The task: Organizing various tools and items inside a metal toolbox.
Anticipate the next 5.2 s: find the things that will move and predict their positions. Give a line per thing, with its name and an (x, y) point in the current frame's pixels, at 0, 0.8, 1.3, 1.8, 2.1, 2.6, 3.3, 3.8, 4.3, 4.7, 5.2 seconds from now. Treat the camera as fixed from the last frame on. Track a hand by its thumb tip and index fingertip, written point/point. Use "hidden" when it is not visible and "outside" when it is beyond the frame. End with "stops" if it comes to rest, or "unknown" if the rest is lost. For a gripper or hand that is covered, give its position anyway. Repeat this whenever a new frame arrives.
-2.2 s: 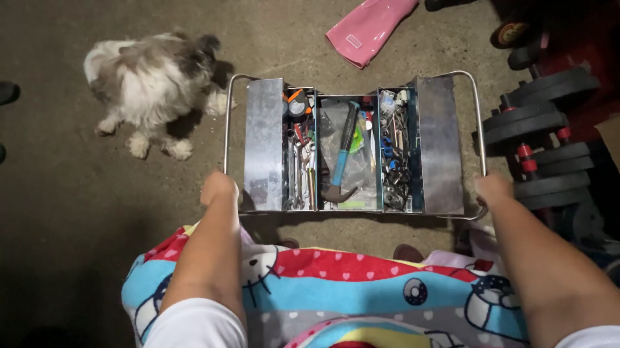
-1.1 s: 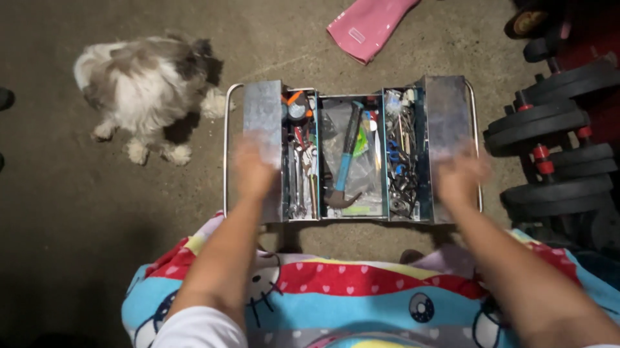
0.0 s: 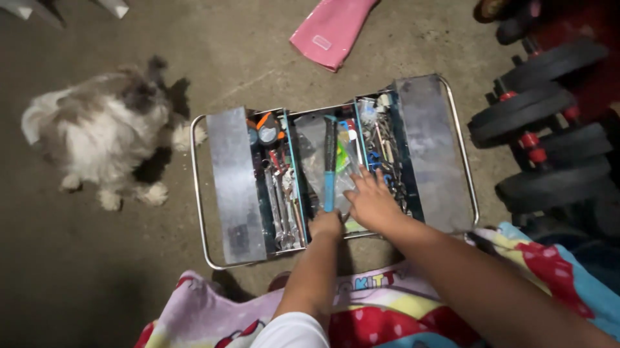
blue-handled claw hammer: (329, 174) (380, 160) (406, 149) (488, 144) (474, 168) (455, 158) hidden hidden hidden hidden hidden
long plastic bag with green label: (338, 164) (338, 164) (338, 164) (338, 164) (338, 164) (338, 164) (351, 173) (382, 163) (386, 177) (373, 194) (518, 145)
left hand: (340, 225)/(339, 216) (396, 195)/(379, 157) (356, 111)/(375, 134) (434, 227)/(452, 207) (426, 241)/(441, 210) (424, 240)/(440, 209) (367, 209)/(344, 190) (380, 212)/(379, 186) (371, 243)/(358, 237) (356, 211)/(353, 208) (342, 207)/(337, 199)
right hand: (354, 210)/(348, 193) (349, 193)/(355, 166) (444, 186)/(451, 158) (481, 181)/(486, 190) (474, 199)/(479, 203) (458, 182)/(472, 171) (450, 152)/(452, 140) (427, 157)/(393, 164) (411, 184)/(399, 174) (392, 225)/(382, 207) (536, 174)/(542, 159)

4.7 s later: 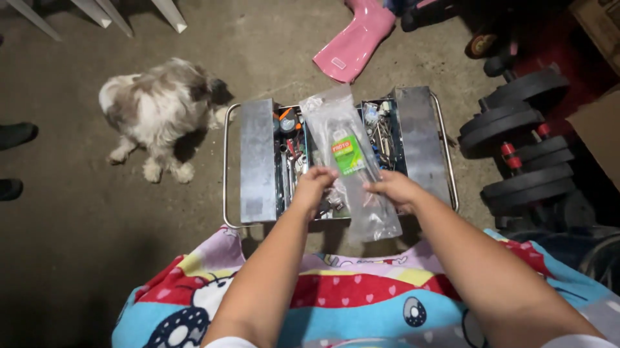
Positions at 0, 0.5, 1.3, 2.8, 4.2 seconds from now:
long plastic bag with green label: (351, 164) (478, 142) (459, 201) stops
clear zip bag: (326, 161) (325, 165) (343, 170) (494, 172) (487, 177)
crumpled plastic bag with red-black header: hidden (340, 184) (340, 184) (329, 172) (329, 192)
left hand: (335, 173)/(334, 173) (331, 190)/(328, 186) (338, 166)/(337, 165) (340, 218)/(339, 217) (328, 180)/(340, 187)
right hand: (364, 187)/(359, 177) (496, 169)/(501, 157) (389, 152)/(384, 144) (494, 170)/(502, 149) (361, 214)/(367, 213)

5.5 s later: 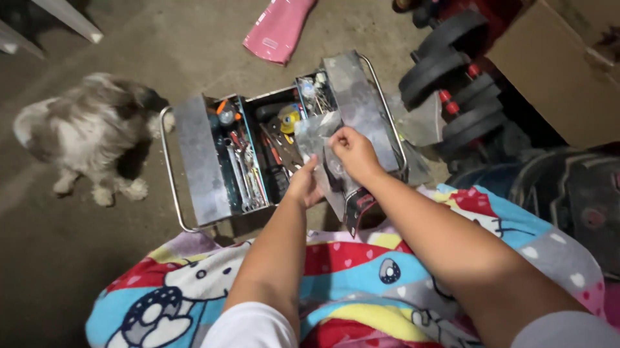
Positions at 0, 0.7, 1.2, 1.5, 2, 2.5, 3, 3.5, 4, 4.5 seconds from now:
crumpled plastic bag with red-black header: (334, 169) (414, 89) (403, 111) stops
rusty locking pliers: (286, 150) (286, 150) (286, 150) (290, 147) (292, 147) (291, 150) (284, 146) (322, 144) (367, 127) (365, 116)
left hand: (316, 155)/(333, 159) (337, 162)/(326, 150) (305, 174)/(297, 161) (304, 171)/(299, 163) (303, 161)/(295, 162) (292, 157)/(286, 165) (268, 152)/(272, 154) (301, 140)/(312, 142) (332, 152)/(329, 150) (306, 185)/(303, 185)
right hand: (333, 146)/(335, 144) (414, 115)/(416, 93) (398, 110)/(410, 91) (321, 144)/(319, 123) (316, 173)/(311, 166) (319, 165)/(310, 161) (314, 152)/(299, 119) (357, 141)/(347, 121) (371, 155)/(387, 150) (365, 139)/(388, 131)

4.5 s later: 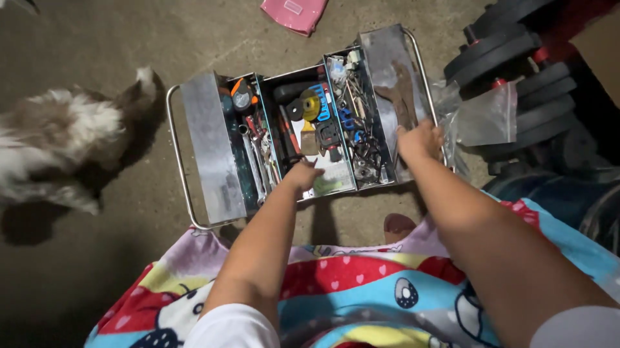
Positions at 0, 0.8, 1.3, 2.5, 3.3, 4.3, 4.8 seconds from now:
black tool with orange handle: (291, 135) (296, 129) (299, 139) (419, 85) (400, 95) stops
black corner clamp: (328, 135) (328, 135) (328, 135) (328, 135) (328, 135) (328, 135) (321, 112)
left hand: (323, 172)/(319, 171) (308, 148)/(306, 148) (301, 123)/(302, 122) (362, 128)/(353, 122) (311, 170)/(310, 166) (308, 169)/(307, 141) (337, 111)/(290, 83)
right hand: (397, 130)/(425, 121) (341, 159)/(334, 147) (348, 147)/(338, 137) (418, 111)/(428, 100) (349, 146)/(341, 132) (338, 184)/(333, 167) (349, 141)/(347, 127)

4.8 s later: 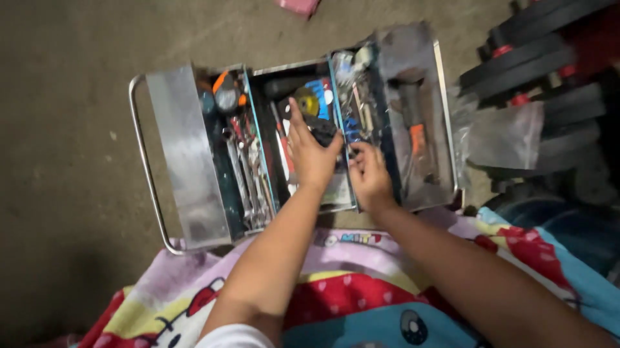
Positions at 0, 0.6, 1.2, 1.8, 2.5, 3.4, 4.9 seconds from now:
black corner clamp: (322, 132) (420, 102) (422, 100) (431, 90) (428, 93) (430, 100) (430, 100)
slim red and black hand tool: (285, 150) (285, 150) (285, 150) (297, 149) (293, 157) (297, 186) (470, 141)
left hand: (341, 134)/(289, 100) (430, 131)/(407, 60) (307, 170)/(292, 158) (330, 177)/(311, 171) (323, 205)/(310, 178) (317, 173)/(310, 164) (322, 164)/(321, 147)
right hand: (352, 167)/(350, 151) (438, 105)/(436, 107) (434, 109)/(439, 106) (447, 89)/(449, 77) (442, 96)/(470, 75) (388, 170)/(385, 155) (475, 161)/(477, 160)

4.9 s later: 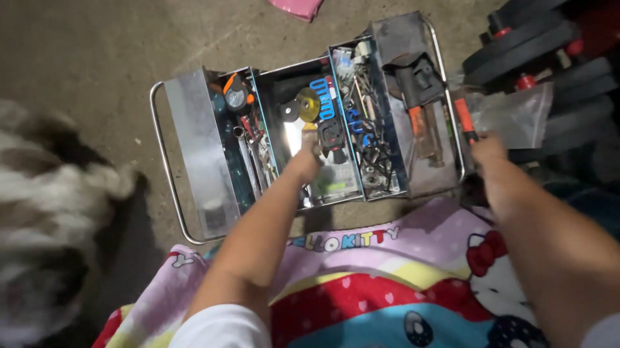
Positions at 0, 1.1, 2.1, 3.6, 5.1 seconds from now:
slim red and black hand tool: (467, 124) (443, 148) stops
clear bit case with green label: (335, 182) (321, 170) (196, 200) (192, 205) (192, 205)
dark blue tool with red handle: hidden hidden hidden (308, 106) (277, 128)
left hand: (317, 157)/(315, 140) (315, 153)/(316, 133) (218, 184)/(167, 181) (293, 151)/(295, 136) (262, 189)/(244, 176)
right hand: (474, 144)/(476, 142) (327, 181)/(328, 156) (268, 160)/(266, 155) (307, 123)/(317, 106) (300, 98)/(285, 100)

